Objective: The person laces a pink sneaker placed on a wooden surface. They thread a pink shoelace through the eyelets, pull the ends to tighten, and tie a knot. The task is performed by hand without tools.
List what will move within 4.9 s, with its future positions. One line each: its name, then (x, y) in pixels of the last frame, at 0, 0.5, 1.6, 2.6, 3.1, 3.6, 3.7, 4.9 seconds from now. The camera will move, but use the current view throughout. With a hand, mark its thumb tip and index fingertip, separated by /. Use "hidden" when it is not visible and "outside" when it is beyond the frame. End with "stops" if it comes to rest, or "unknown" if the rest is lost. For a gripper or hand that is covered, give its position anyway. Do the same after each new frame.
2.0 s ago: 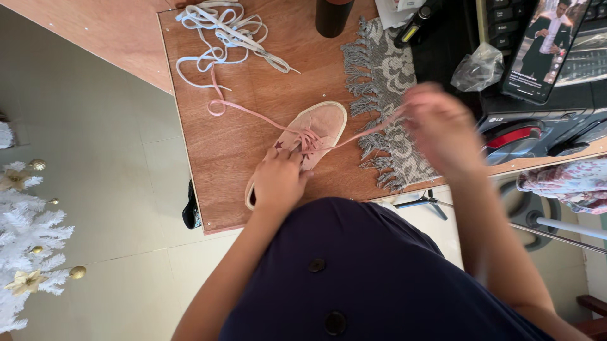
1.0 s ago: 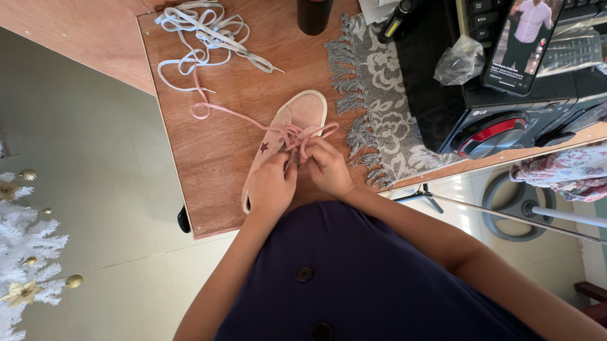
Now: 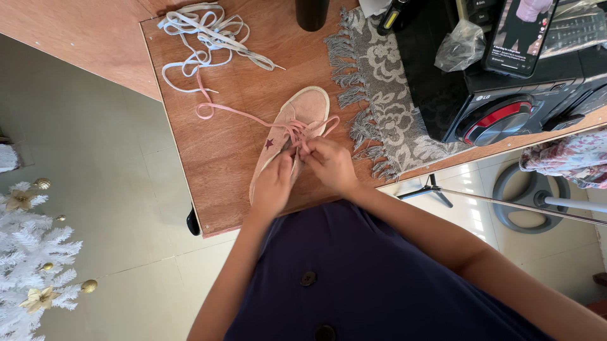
pink sneaker: (290, 142) (286, 142) (279, 162) (267, 162) (265, 163) (267, 162) (265, 162) (263, 148)
pink shoelace: (298, 131) (296, 131) (289, 146) (289, 147) (280, 151) (280, 152) (277, 153) (278, 131)
left hand: (291, 160)/(293, 149) (291, 159)/(288, 160) (258, 173)/(268, 179) (198, 220)/(213, 228) (92, 328)/(145, 328) outside outside (283, 180)/(262, 167)
right hand: (304, 156)/(306, 150) (308, 161)/(306, 153) (330, 124)/(325, 135) (319, 144)/(320, 144) (316, 169)/(309, 156) (314, 159)/(313, 154) (313, 157)/(312, 154) (322, 183)/(322, 176)

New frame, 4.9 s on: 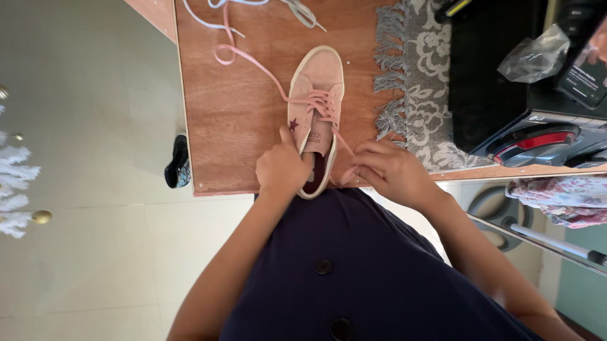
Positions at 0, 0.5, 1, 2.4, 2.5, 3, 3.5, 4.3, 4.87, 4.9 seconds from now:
pink sneaker: (316, 120) (314, 120) (313, 121) (334, 127) stops
pink shoelace: (322, 103) (320, 106) (318, 106) (326, 114) (323, 116) (355, 123) (307, 201) (358, 149) (338, 121) (338, 120)
left hand: (302, 156)/(282, 137) (292, 154)/(280, 134) (299, 154)/(281, 133) (169, 144)/(163, 139) (132, 153)/(122, 149) (205, 226)/(235, 187) (141, 242)/(135, 208) (268, 215)/(282, 199) (320, 165)/(310, 136) (323, 165)/(315, 146)
right hand: (355, 173)/(355, 165) (365, 175)/(367, 172) (329, 194)/(329, 198) (427, 152)/(433, 145) (417, 150)/(426, 144) (292, 206)/(275, 197) (328, 223)/(316, 217) (377, 173)/(365, 147) (483, 100)/(472, 99) (512, 90)/(496, 90)

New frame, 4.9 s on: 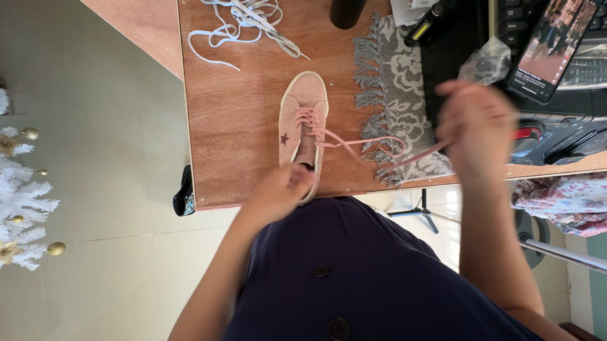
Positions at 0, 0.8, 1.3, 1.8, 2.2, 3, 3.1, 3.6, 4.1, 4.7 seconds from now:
pink shoelace: (317, 131) (309, 124) (306, 122) (308, 121) (311, 117) (307, 118) stops
left hand: (309, 173)/(302, 158) (299, 147)/(305, 150) (296, 144)/(299, 145) (294, 138)/(300, 131) (297, 140)/(298, 131) (300, 140)/(305, 134) stops
right hand: (459, 93)/(445, 94) (318, 131)/(315, 126) (315, 136)/(314, 135) (313, 139)/(315, 136) (314, 140)/(319, 137) (311, 134)/(316, 135) (310, 135)/(315, 135) (309, 138)/(314, 138) (314, 139)/(316, 137) (315, 134)/(314, 137)

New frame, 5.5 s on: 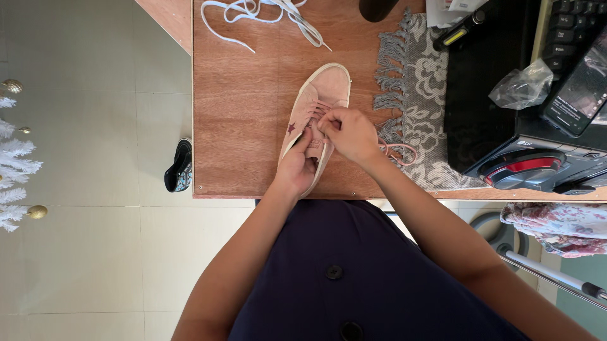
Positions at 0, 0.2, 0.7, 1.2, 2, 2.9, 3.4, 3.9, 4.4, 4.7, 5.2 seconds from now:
pink shoelace: (319, 112) (319, 113) (320, 110) (324, 112) (321, 110) (330, 113) (321, 117) (323, 120) (332, 122) (324, 117) (322, 119)
left hand: (306, 129)/(315, 126) (309, 129)/(319, 127) (311, 135)/(313, 122) (307, 134)/(307, 127) (305, 135)/(308, 135) (309, 124)/(307, 119) (107, 60)/(108, 56) (298, 129)/(295, 112) (339, 120)/(334, 120) (311, 100)/(315, 106) (310, 114)/(298, 116)
right hand: (321, 126)/(323, 126) (324, 124)/(323, 124) (321, 126)/(322, 123) (324, 129)/(324, 130) (319, 133)/(322, 128) (310, 162)/(322, 139) (331, 152)/(340, 125) (340, 145)/(342, 141) (351, 118)/(347, 116) (342, 113)/(332, 107) (332, 120)/(327, 125)

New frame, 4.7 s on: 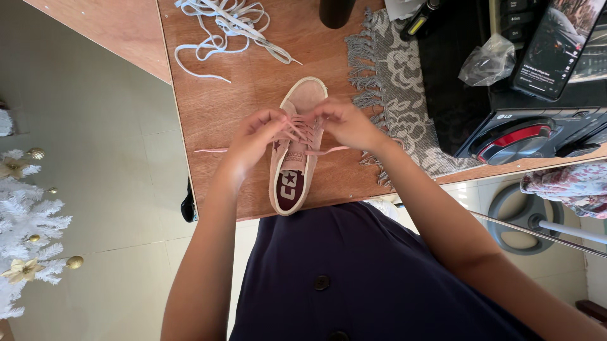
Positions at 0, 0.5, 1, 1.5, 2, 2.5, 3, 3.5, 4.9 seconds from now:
left hand: (283, 118)/(289, 122) (286, 131)/(278, 134) (266, 127)/(270, 139) (177, 112)/(193, 120) (128, 113)/(151, 123) (256, 140)/(244, 124) (284, 146)/(285, 145) (285, 132)/(281, 128) (281, 140)/(283, 139)
right hand: (317, 123)/(307, 119) (309, 131)/(306, 137) (313, 118)/(301, 128) (308, 113)/(306, 130) (311, 102)/(308, 126) (303, 144)/(305, 137) (309, 150)/(305, 141) (301, 137)/(304, 135) (305, 145)/(303, 140)

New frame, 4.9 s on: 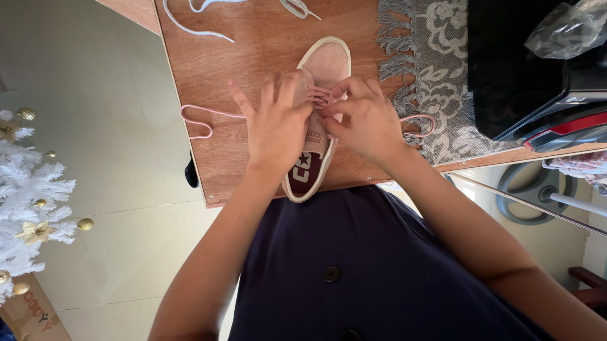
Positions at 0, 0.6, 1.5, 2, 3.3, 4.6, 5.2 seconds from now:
pink sneaker: (316, 119) (317, 121) (319, 121) (319, 120) (288, 171) (309, 137) (316, 141)
pink shoelace: (320, 99) (322, 101) (328, 99) (321, 104) (292, 156) (314, 133) (323, 122)
left hand: (302, 117)/(304, 116) (302, 119)/(298, 117) (319, 116)/(308, 113) (228, 144)/(229, 155) (265, 148)/(253, 121) (299, 141)/(292, 136) (309, 140)/(304, 133)
right hand: (329, 124)/(327, 119) (331, 126)/(327, 121) (335, 127)/(336, 124) (333, 125)/(332, 121) (435, 30)/(435, 12) (292, 120)/(289, 118) (314, 100)/(307, 93)

